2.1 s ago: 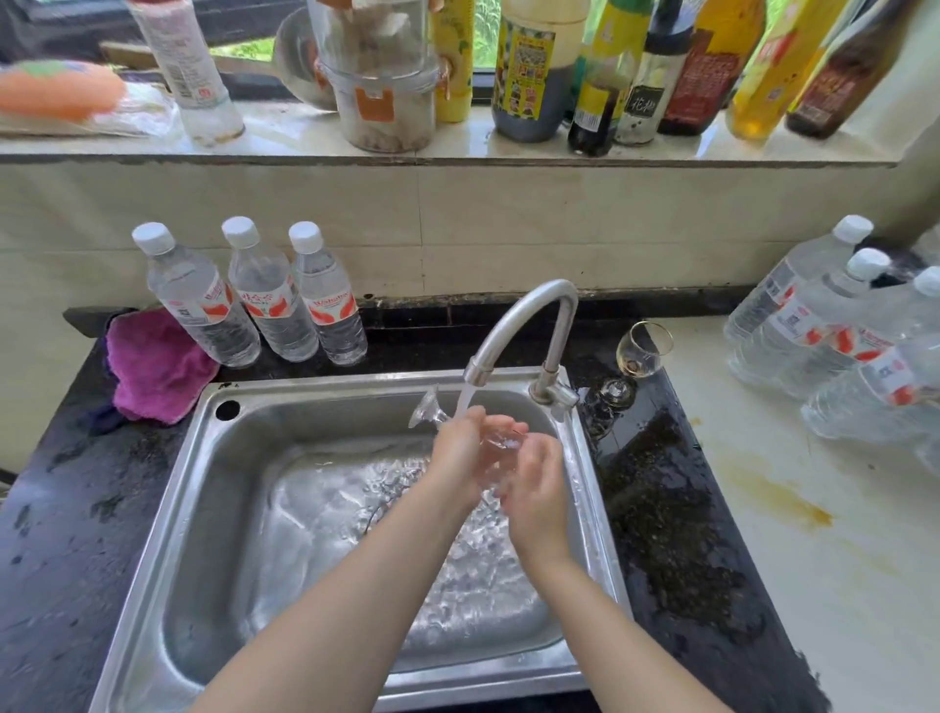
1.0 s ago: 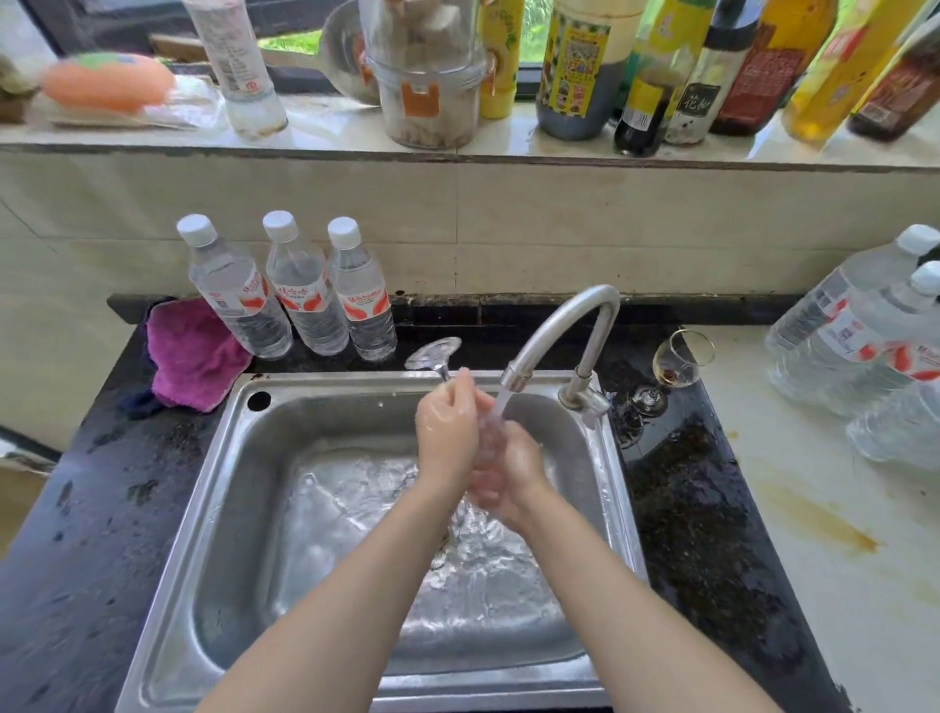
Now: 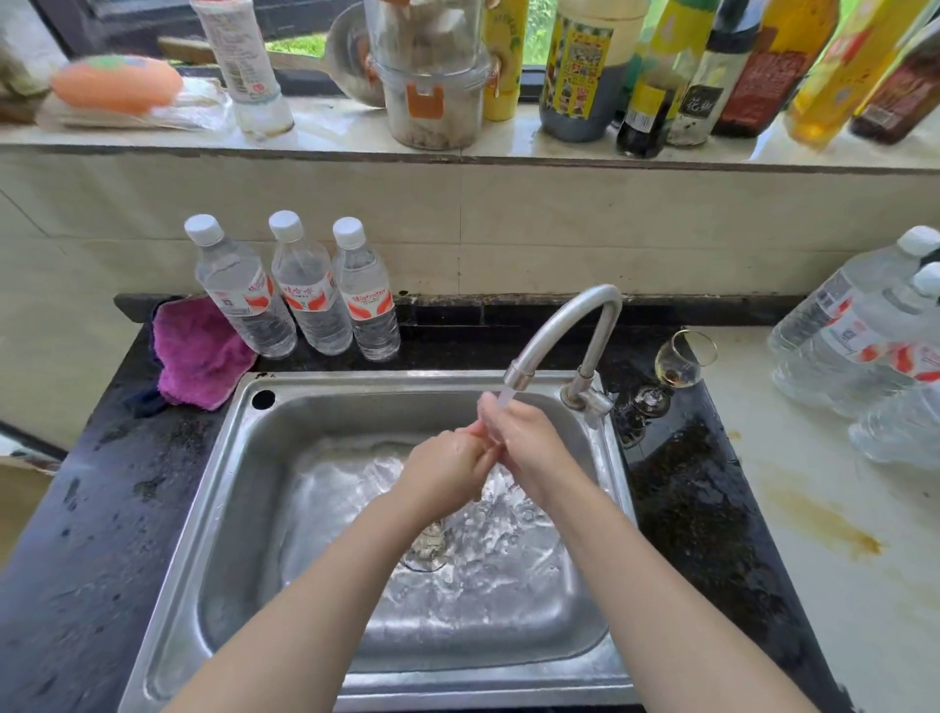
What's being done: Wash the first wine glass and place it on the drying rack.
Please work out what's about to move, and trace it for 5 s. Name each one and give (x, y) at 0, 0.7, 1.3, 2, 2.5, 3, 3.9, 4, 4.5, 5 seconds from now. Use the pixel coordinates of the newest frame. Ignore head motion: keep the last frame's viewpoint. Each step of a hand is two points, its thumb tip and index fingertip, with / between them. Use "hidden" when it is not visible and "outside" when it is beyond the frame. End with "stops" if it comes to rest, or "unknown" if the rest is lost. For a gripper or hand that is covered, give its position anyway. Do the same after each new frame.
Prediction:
small clear wine glass: (482, 448) (526, 429) (489, 445) (519, 453) (593, 552) outside hidden hidden hidden hidden
left hand: (500, 434)/(492, 466) (537, 444)/(519, 406) (479, 471)/(466, 424) (499, 489)/(489, 434) (499, 584)/(505, 550) outside unknown
right hand: (478, 399)/(489, 422) (545, 417)/(520, 411) (504, 424)/(480, 430) (538, 436)/(528, 425) (588, 550)/(575, 546) outside unknown

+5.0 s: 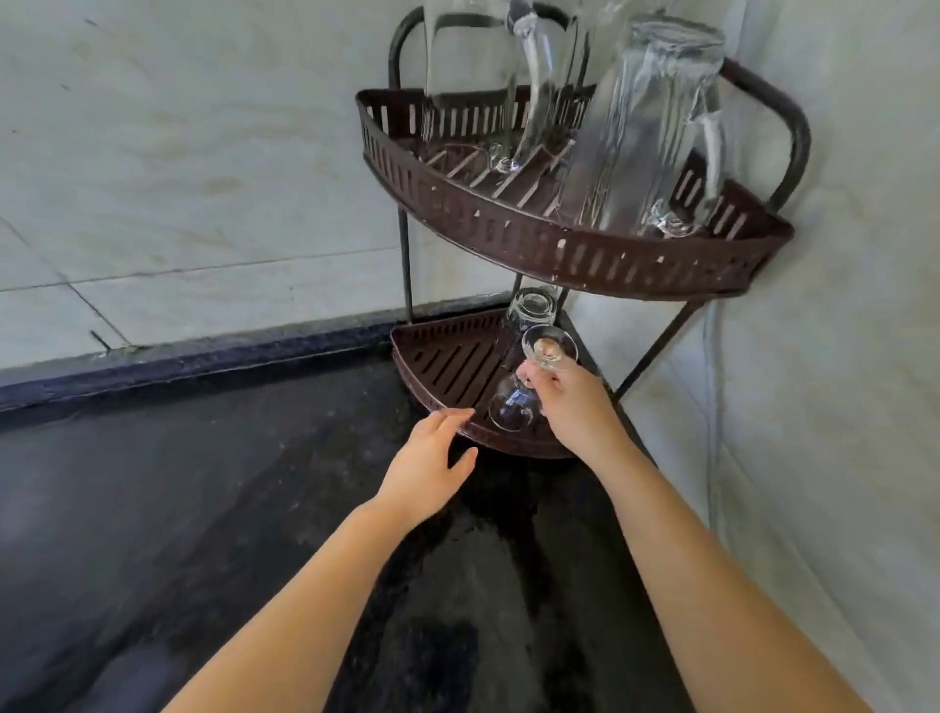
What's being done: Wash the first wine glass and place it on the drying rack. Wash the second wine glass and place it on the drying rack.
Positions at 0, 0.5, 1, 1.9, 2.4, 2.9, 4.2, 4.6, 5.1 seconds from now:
small clear wine glass: (527, 384) (454, 344) (454, 347) hidden hidden hidden hidden hidden hidden
left hand: (475, 445)/(471, 403) (466, 450)/(474, 407) (459, 445)/(459, 398) outside unknown
right hand: (528, 364)/(515, 368) (453, 333)/(456, 351) (463, 353)/(472, 337) outside unknown

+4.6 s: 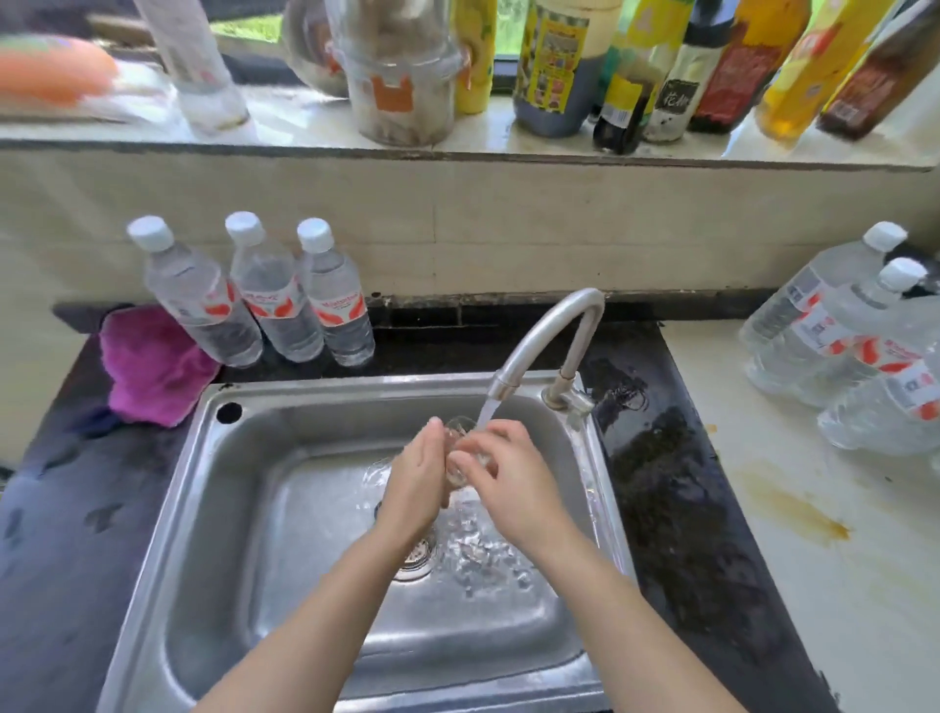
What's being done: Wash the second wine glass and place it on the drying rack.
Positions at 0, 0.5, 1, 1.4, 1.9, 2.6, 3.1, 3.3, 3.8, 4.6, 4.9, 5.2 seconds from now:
left hand: (434, 416)/(466, 447) (440, 404)/(446, 445) (455, 404)/(469, 446) (455, 409)/(465, 441) (445, 400)/(450, 441) (460, 407)/(460, 438) (449, 412)/(463, 461) (450, 418)/(450, 447) (456, 410)/(475, 461) (455, 402)/(467, 440) (454, 400)/(475, 447) (455, 410)/(473, 460)
right hand: (453, 453)/(451, 453) (459, 447)/(440, 456) (465, 452)/(456, 469) (462, 439)/(450, 456) (459, 451)/(439, 453) (462, 441)/(449, 456) (467, 471)/(461, 484) (466, 458)/(450, 459) (463, 466)/(458, 481) (458, 459)/(448, 461) (451, 445)/(459, 470) (459, 449)/(460, 470)

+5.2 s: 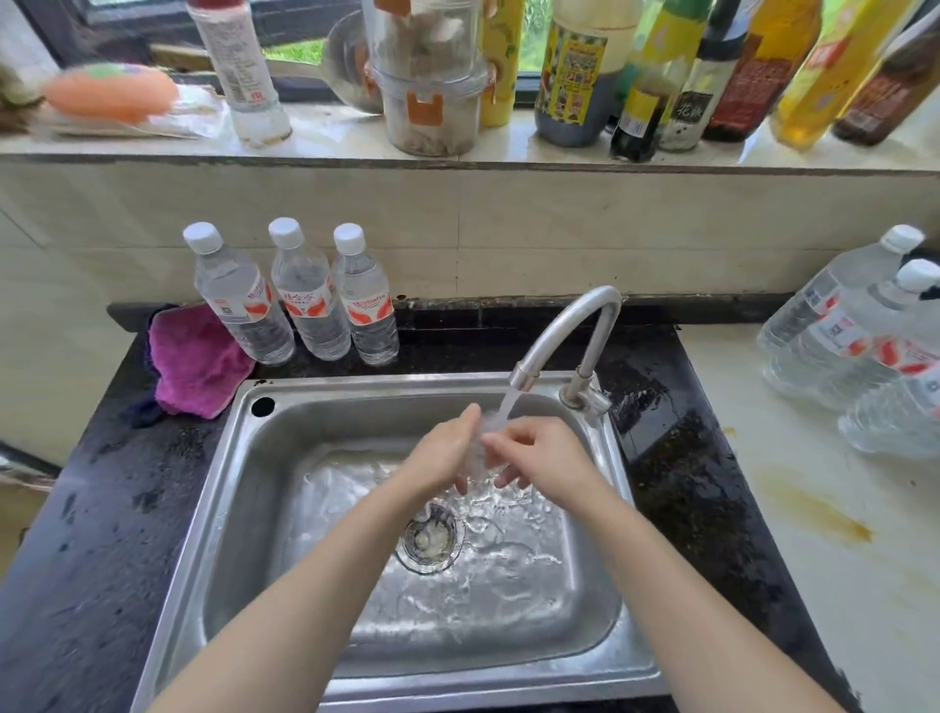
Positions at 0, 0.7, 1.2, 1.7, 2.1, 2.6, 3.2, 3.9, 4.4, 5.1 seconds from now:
gold-rimmed wine glass: (476, 456) (472, 450) (480, 455) (472, 443) (488, 438) (480, 456) (485, 452) (505, 424) (519, 456) (506, 439)
left hand: (478, 401)/(494, 451) (480, 408)/(487, 456) (496, 410)/(501, 460) (462, 399)/(473, 448) (478, 397)/(492, 438) (479, 417)/(493, 458) (488, 416)/(504, 448) (508, 454)/(516, 410) (515, 393)/(521, 411) (505, 393)/(531, 428)
right hand: (482, 437)/(483, 457) (488, 421)/(473, 407) (496, 416)/(486, 430) (500, 437)/(488, 444) (491, 469)/(473, 471) (483, 485)/(497, 496) (486, 423)/(483, 417) (530, 451)/(504, 450) (542, 463)/(518, 481) (540, 442)/(512, 457)

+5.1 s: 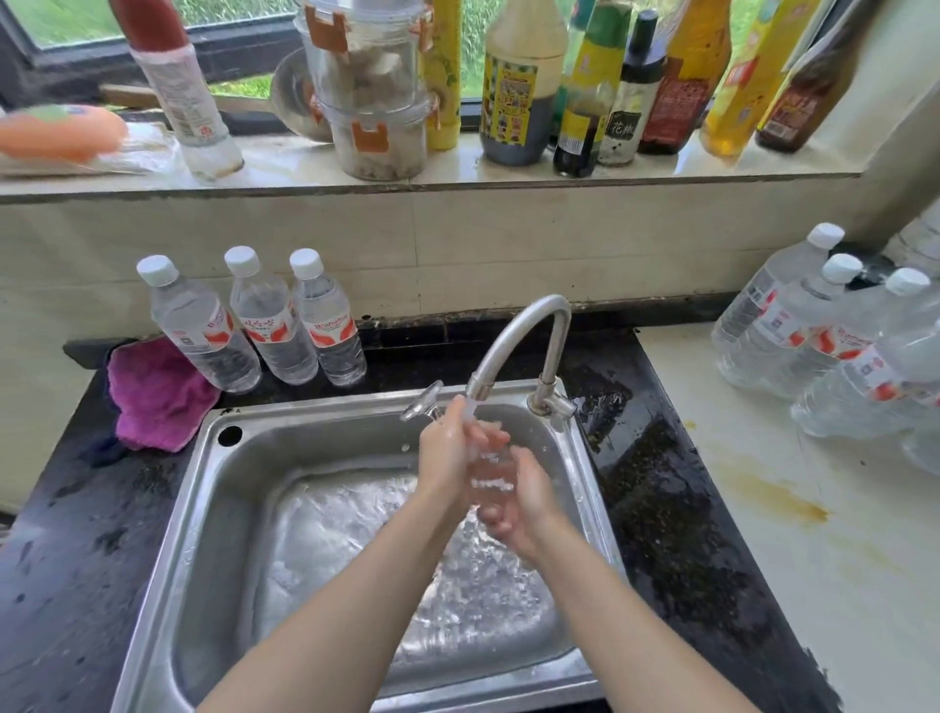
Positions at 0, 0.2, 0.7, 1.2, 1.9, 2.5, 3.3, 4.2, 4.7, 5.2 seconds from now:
gold-rimmed wine glass: (470, 448) (452, 463) (430, 416) (482, 464) (476, 451) (468, 446) (447, 446) (444, 461) (430, 488) (410, 583)
left hand: (467, 404)/(491, 436) (430, 403)/(454, 438) (414, 400)/(444, 408) (473, 423)/(479, 428) (487, 414)/(490, 420) (458, 400)/(491, 423) (433, 424)/(447, 429) (455, 449)/(463, 452) (443, 478)/(448, 485) (426, 566)/(417, 563)
right hand: (504, 450)/(477, 466) (485, 441)/(463, 460) (461, 413)/(452, 420) (487, 475)/(485, 473) (453, 474)/(457, 439) (452, 460)/(453, 450) (486, 428)/(464, 435) (568, 406)/(561, 406) (543, 429)/(543, 395) (504, 553)/(509, 510)

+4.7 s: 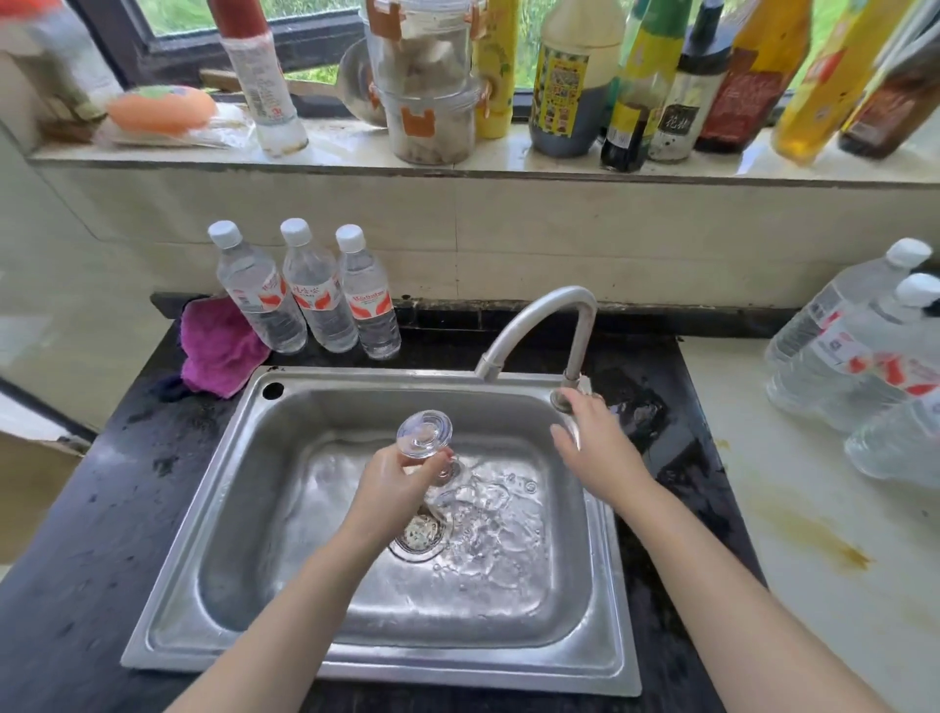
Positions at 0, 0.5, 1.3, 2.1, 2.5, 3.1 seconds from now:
gold-rimmed wine glass: (433, 459) (400, 542) outside hidden hidden hidden
left hand: (447, 452)/(451, 459) (415, 527)/(411, 525) outside unknown
right hand: (555, 421)/(561, 389) (494, 531)/(508, 494) outside unknown

